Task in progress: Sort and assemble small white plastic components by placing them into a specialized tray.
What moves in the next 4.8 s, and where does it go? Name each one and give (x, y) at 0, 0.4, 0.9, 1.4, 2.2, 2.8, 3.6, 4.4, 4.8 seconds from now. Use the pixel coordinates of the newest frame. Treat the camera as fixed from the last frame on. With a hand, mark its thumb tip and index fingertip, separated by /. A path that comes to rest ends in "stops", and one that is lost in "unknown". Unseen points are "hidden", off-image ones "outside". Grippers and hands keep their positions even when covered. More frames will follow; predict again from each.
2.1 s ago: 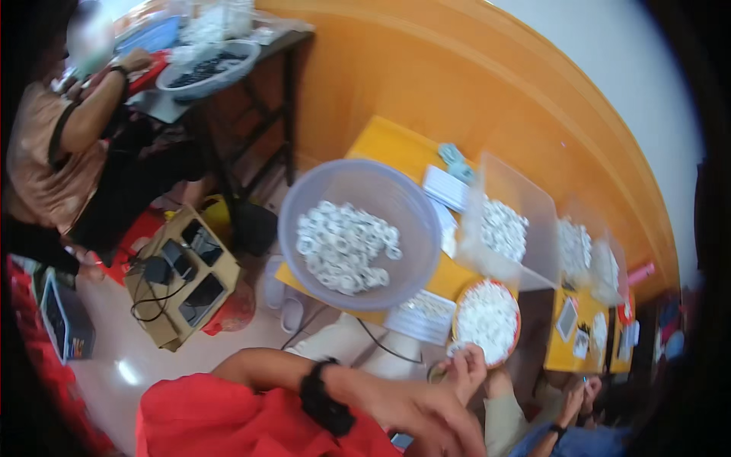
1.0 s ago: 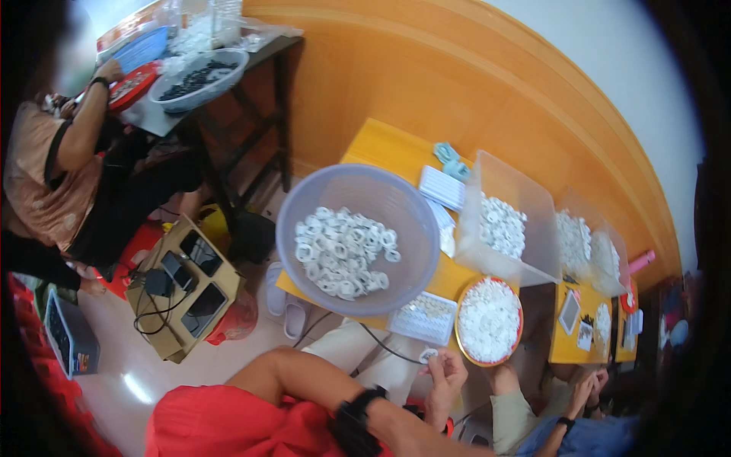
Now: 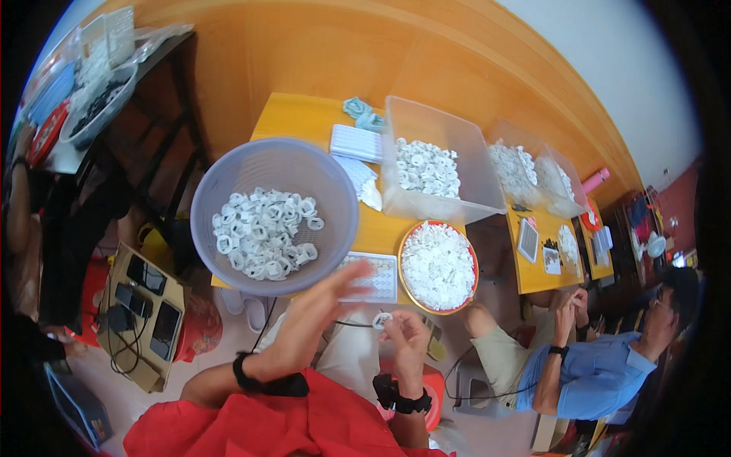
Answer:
white plastic ring housing: (382, 321) (373, 319) (377, 318) (355, 330) (344, 318) (341, 323) (350, 332) (340, 324) (341, 325)
small white plastic cap: hidden hidden hidden hidden hidden hidden (428, 283) (350, 322) (345, 326)
left hand: (318, 294)/(352, 273) outside (377, 396)/(388, 356) (343, 328)/(354, 317) (338, 317)/(345, 311) (335, 319)/(342, 314) (346, 327)/(354, 323) (331, 319)/(342, 313) (332, 322)/(342, 314)
right hand: (388, 322)/(390, 316) (379, 320)/(380, 314) (382, 320)/(383, 315) (361, 329)/(361, 319) (412, 270)/(414, 258) (418, 269)/(419, 261) (438, 271)/(435, 267) (359, 324)/(360, 318) (351, 330)/(352, 324)

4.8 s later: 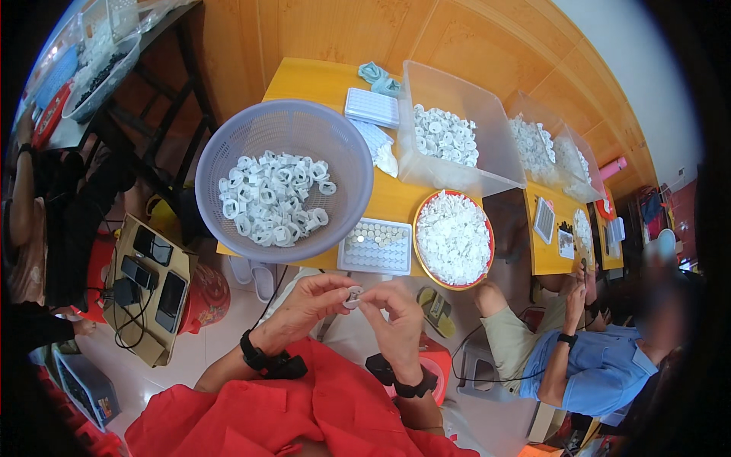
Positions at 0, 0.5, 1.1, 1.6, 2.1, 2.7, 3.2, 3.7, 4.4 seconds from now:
white plastic ring housing: (353, 296) (350, 304) (355, 298) (358, 298) (355, 298) (359, 296) (362, 297) (367, 285) (357, 283)
left hand: (344, 292)/(354, 285) (345, 295)/(357, 291) (354, 302)/(363, 293) (356, 298)/(361, 291) (353, 298)/(359, 291) (349, 301)/(360, 284) (348, 307)/(359, 292) (356, 288)/(364, 276) (352, 286)/(355, 277)
right hand: (363, 302)/(365, 295) (360, 305)/(361, 298) (360, 302)/(363, 296) (364, 301)/(367, 295) (357, 297)/(362, 294) (368, 295)/(369, 290) (369, 299)/(368, 292) (373, 291)/(375, 284) (365, 288)/(369, 283)

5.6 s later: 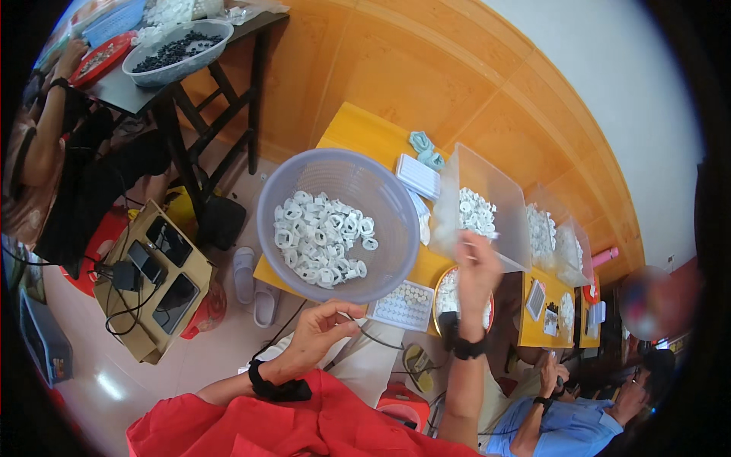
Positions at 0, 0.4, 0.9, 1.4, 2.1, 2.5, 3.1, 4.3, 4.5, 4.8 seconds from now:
white plastic ring housing: hidden hidden (364, 266) (369, 333) (369, 338) (374, 333) (382, 336) (373, 331) stops
left hand: (354, 328)/(361, 313) (355, 328)/(362, 308) (343, 317)/(351, 305) (361, 329)/(373, 318) (363, 334)/(372, 330) (368, 327)/(376, 325) (377, 333)/(386, 327) (369, 328)/(377, 323) stops
right hand: (458, 247)/(461, 233) (370, 263)/(364, 259) (375, 264)/(374, 261) (377, 331)/(378, 326) (407, 304)/(409, 303) (405, 307)/(406, 304) (390, 342)/(395, 342) (409, 305)/(411, 301) stops

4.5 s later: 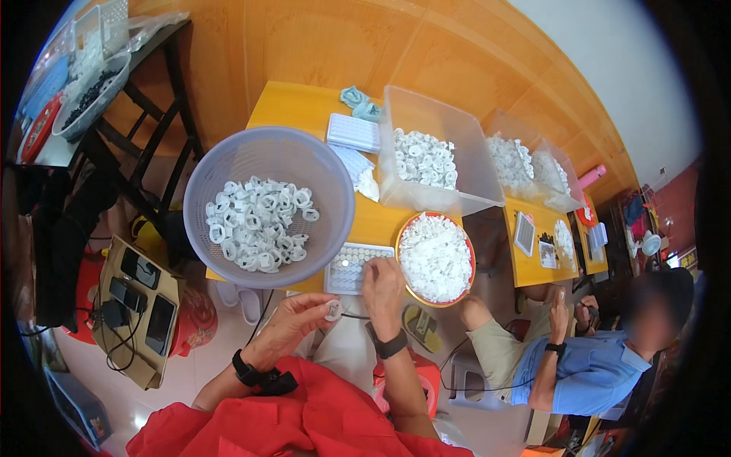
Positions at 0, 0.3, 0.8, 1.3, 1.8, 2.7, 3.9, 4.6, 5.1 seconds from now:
small white plastic cap: hidden hidden hidden hidden hidden hidden hidden (418, 285) (402, 286)
right hand: (372, 268)/(372, 264) (369, 268)/(369, 262) (367, 272)/(366, 268) (347, 315)/(349, 309) (343, 318)/(342, 313) (348, 320)/(348, 315) (426, 275)/(430, 265) (425, 278)/(426, 275) (401, 291)/(402, 282)

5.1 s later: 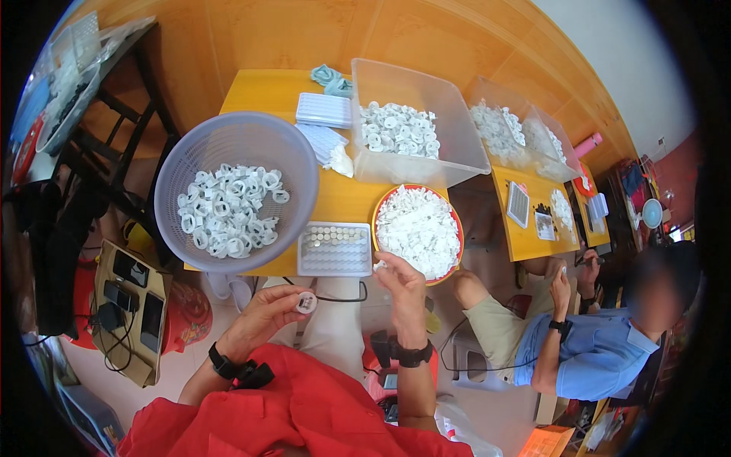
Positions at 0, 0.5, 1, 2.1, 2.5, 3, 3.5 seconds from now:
white plastic ring housing: (306, 303) (309, 304) hidden (309, 310) (313, 312) (314, 315) (322, 309)
small white plastic cap: (379, 265) (355, 283) (345, 291) (311, 307) hidden hidden hidden
right hand: (379, 270)/(380, 260) (357, 288)/(358, 281) (356, 292)/(349, 288) (321, 311)/(316, 304) (322, 312)/(320, 306) (321, 314)/(320, 304) (330, 310)/(336, 302)

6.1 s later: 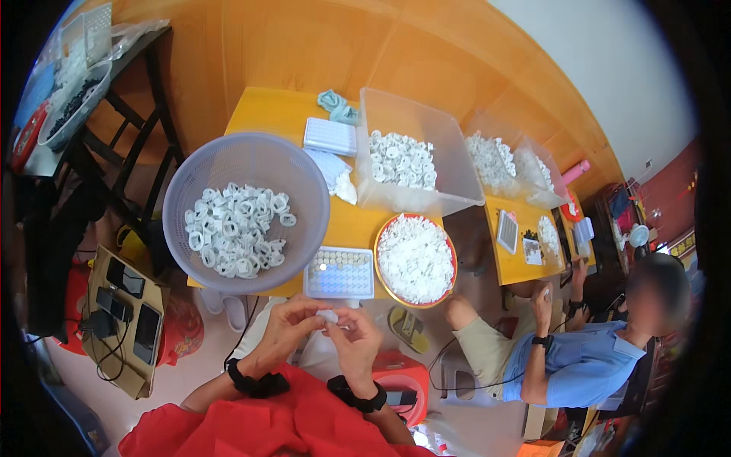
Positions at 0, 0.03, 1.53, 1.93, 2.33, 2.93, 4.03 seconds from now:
white plastic ring housing: hidden hidden hidden (271, 232) (298, 323) (322, 324) (315, 315)
left hand: (322, 323)/(329, 309) (321, 323)/(329, 310) (303, 332)/(312, 325) (290, 327)/(300, 318) (283, 316)/(295, 298) (317, 322)/(327, 311) (306, 311)/(321, 302)
right hand: (329, 324)/(334, 312) (328, 323)/(333, 312) (279, 253)/(282, 251) (279, 233)/(279, 233) (308, 326)/(302, 323) (360, 317)/(358, 312) (356, 284)/(356, 280)

